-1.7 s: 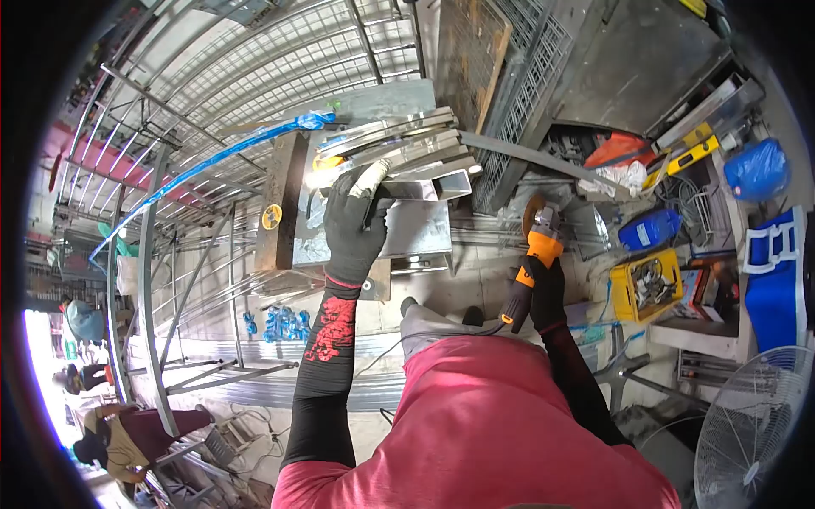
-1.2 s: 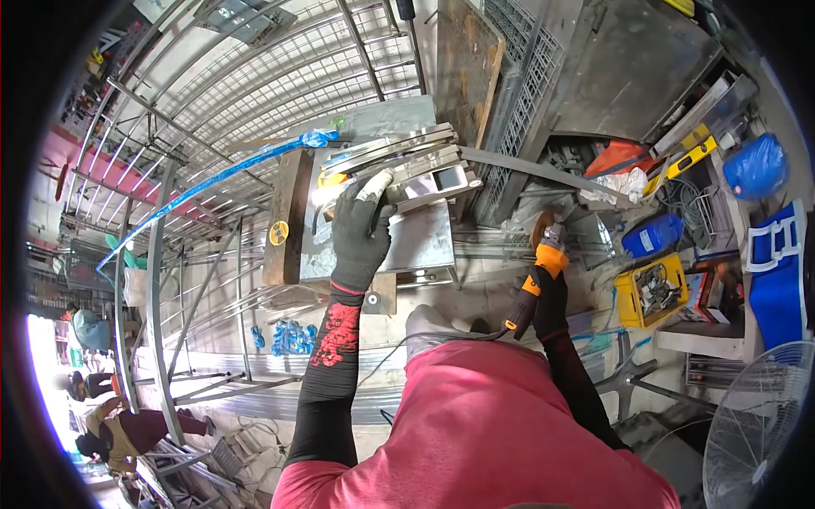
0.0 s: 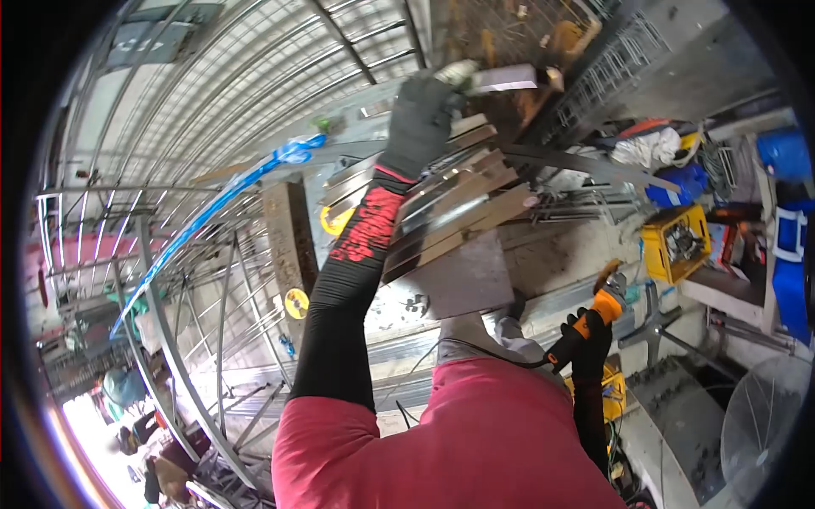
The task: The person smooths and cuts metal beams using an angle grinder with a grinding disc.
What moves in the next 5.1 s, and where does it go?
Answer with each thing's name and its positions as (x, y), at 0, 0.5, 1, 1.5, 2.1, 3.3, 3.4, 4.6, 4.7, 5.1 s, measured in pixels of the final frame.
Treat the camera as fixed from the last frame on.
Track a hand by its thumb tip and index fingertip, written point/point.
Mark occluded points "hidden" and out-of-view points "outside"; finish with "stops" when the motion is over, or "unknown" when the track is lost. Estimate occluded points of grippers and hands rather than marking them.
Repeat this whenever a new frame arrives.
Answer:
orange angle grinder: (601, 312) (596, 311) (602, 307) (603, 309) (607, 302) (594, 306) (591, 309) (561, 321) stops
square steel tube: (446, 88) (393, 117) (393, 123) (393, 123) (393, 123) hidden hidden hidden hidden hidden
square steel tube: (458, 232) (458, 232) (458, 232) (458, 232) (460, 239) (417, 262) (427, 274) (461, 277) stops
left hand: (448, 100)/(463, 73) (406, 118)/(409, 104) (423, 149)/(415, 136) (427, 165)/(421, 145) (496, 256)/(481, 228) (388, 273)/(392, 276) (423, 285)/(421, 286) (516, 280)/(515, 258) stops
right hand: (591, 314)/(593, 308) (588, 314)/(593, 306) (593, 311)/(596, 303) (595, 312)/(597, 303) (598, 306)/(599, 296) (588, 315)/(588, 303) (583, 318)/(584, 305) (552, 336)/(556, 317) stops

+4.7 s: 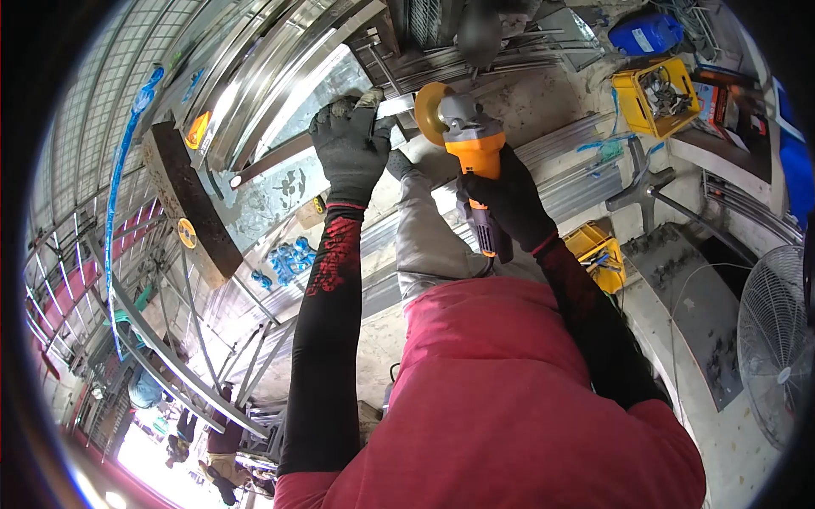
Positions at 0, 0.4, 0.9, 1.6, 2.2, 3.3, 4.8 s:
orange angle grinder: (479, 158) (479, 159) (474, 158) (474, 156) (474, 154) (545, 129) (551, 144)
square steel tube: (323, 136) (322, 136) (322, 135) (321, 135) (322, 135) (298, 131) outside
left hand: (389, 116)/(378, 89) (389, 117)/(377, 90) (389, 117)/(378, 90) (392, 117)/(378, 90) (394, 115)/(380, 90) (285, 164)/(267, 135) outside
right hand: (465, 182)/(471, 156) (465, 180)/(470, 158) (462, 182)/(468, 158) (460, 181)/(466, 157) (464, 178)/(467, 154) (529, 142)/(533, 127) (533, 142)/(538, 135)

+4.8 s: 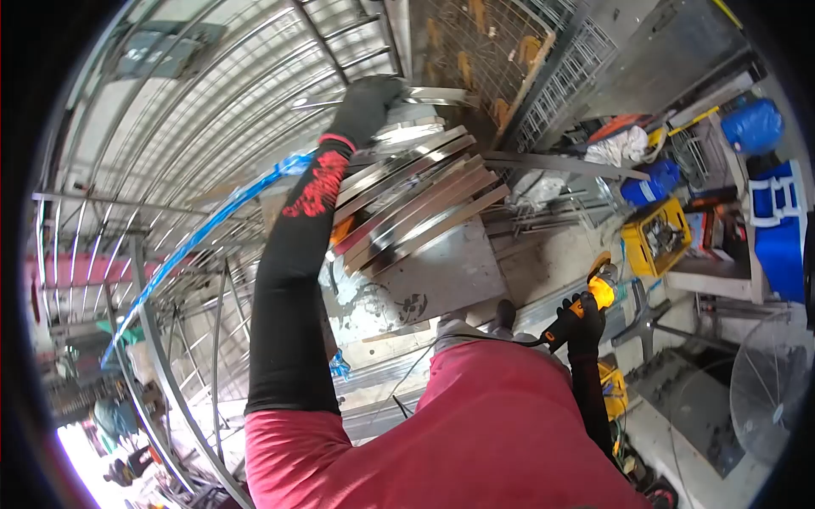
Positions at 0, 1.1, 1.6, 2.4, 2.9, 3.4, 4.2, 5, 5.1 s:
orange angle grinder: (595, 299) (594, 287) (593, 289) (562, 298) (558, 305) (553, 304) stops
square steel tube: (438, 230) (439, 234) (406, 265) (443, 284) (453, 286) (452, 287) stops
left hand: (391, 102)/(404, 93) (470, 219)/(462, 206) (387, 278)/(386, 278) (487, 278)/(481, 255) (500, 282)/(498, 263) stops
right hand: (586, 298)/(587, 293) (586, 287)/(583, 280) (591, 292)/(588, 284) (557, 311)/(556, 295) (552, 317)/(550, 302) (548, 317)/(546, 301) stops

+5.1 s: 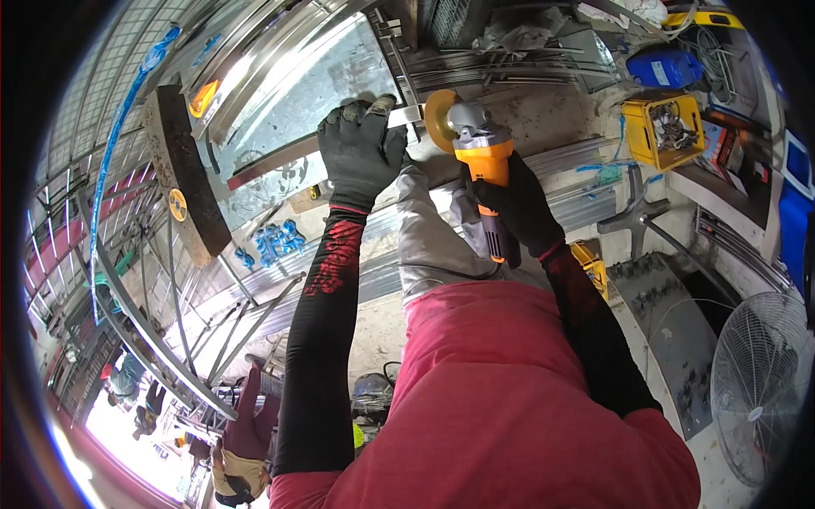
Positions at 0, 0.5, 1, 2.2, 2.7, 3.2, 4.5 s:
orange angle grinder: (488, 167) (480, 170) (482, 168) (556, 171) (588, 157) (587, 154) (588, 148)
square steel tube: (323, 139) (327, 139) (326, 139) (328, 139) (315, 137) (163, 91) (106, 96)
left hand: (399, 128)/(388, 97) (402, 128)/(392, 96) (399, 127)/(389, 96) (337, 149)/(341, 109) (304, 158)/(280, 117) (207, 84)/(155, 118) (141, 64)/(132, 112)
right hand: (474, 187)/(479, 160) (468, 195)/(475, 164) (468, 192)/(475, 163) (550, 176)/(546, 167) (578, 164)/(574, 151) (580, 157)/(575, 142) (586, 153)/(576, 139)

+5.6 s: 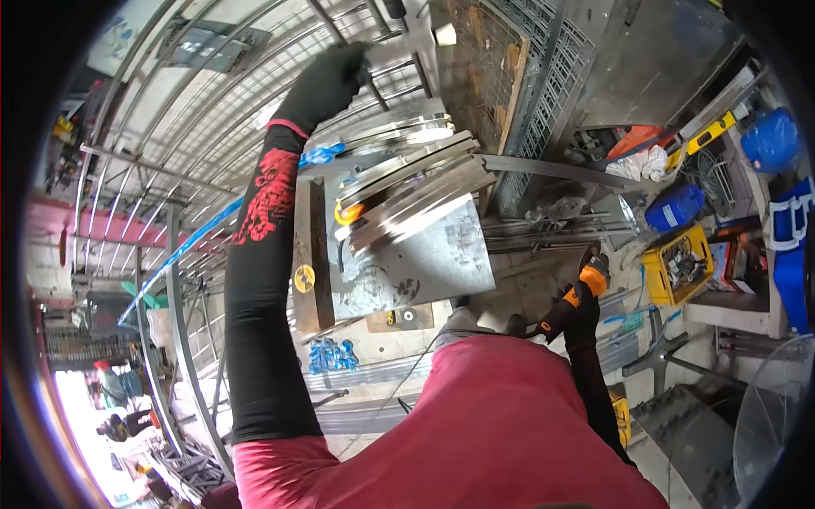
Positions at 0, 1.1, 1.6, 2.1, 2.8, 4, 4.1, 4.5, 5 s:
orange angle grinder: (587, 286) (586, 304) (591, 297) (609, 304) (576, 298) (541, 319) stops
square steel tube: (423, 216) (423, 216) (419, 206) (403, 196) (406, 256) (435, 270) stops
left hand: (369, 70)/(366, 49) (443, 159)/(434, 140) (434, 211)/(429, 185) (412, 201)/(403, 201) (403, 268)/(397, 271) (496, 276)/(499, 255) stops
right hand: (577, 289)/(578, 283) (578, 303)/(582, 301) (585, 297)/(584, 293) (594, 312)/(599, 301) (572, 302)/(570, 295) (533, 332)/(538, 317) stops

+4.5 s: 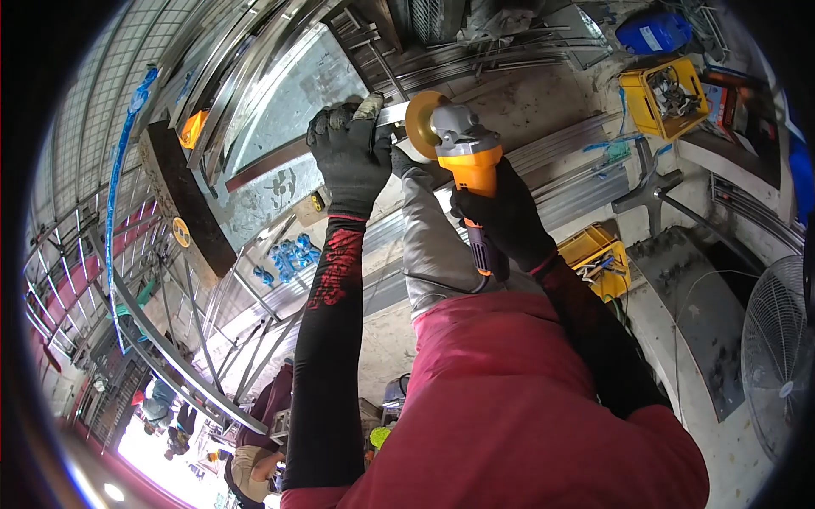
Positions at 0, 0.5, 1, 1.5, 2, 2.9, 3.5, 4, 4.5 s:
orange angle grinder: (472, 172) (475, 168) (475, 166) (469, 168) (531, 158) (579, 127) (592, 136) (584, 130) (573, 122)
square steel tube: (316, 141) (316, 141) (314, 142) (316, 140) (320, 140) (199, 111) (183, 69) (132, 74) hidden
left hand: (384, 126)/(379, 94) (383, 126)/(377, 95) (383, 125)/(378, 95) (388, 127)/(378, 97) (353, 138)/(343, 96) (226, 127)/(190, 128) (218, 105)/(176, 105) (186, 95)/(125, 110) unknown
right hand: (464, 196)/(471, 168) (464, 194)/(468, 169) (464, 188)/(468, 164) (464, 191)/(470, 165) (519, 169)/(524, 158) (565, 136)/(568, 125) (583, 141)/(578, 129) (573, 138)/(567, 128) (567, 126)/(561, 115)

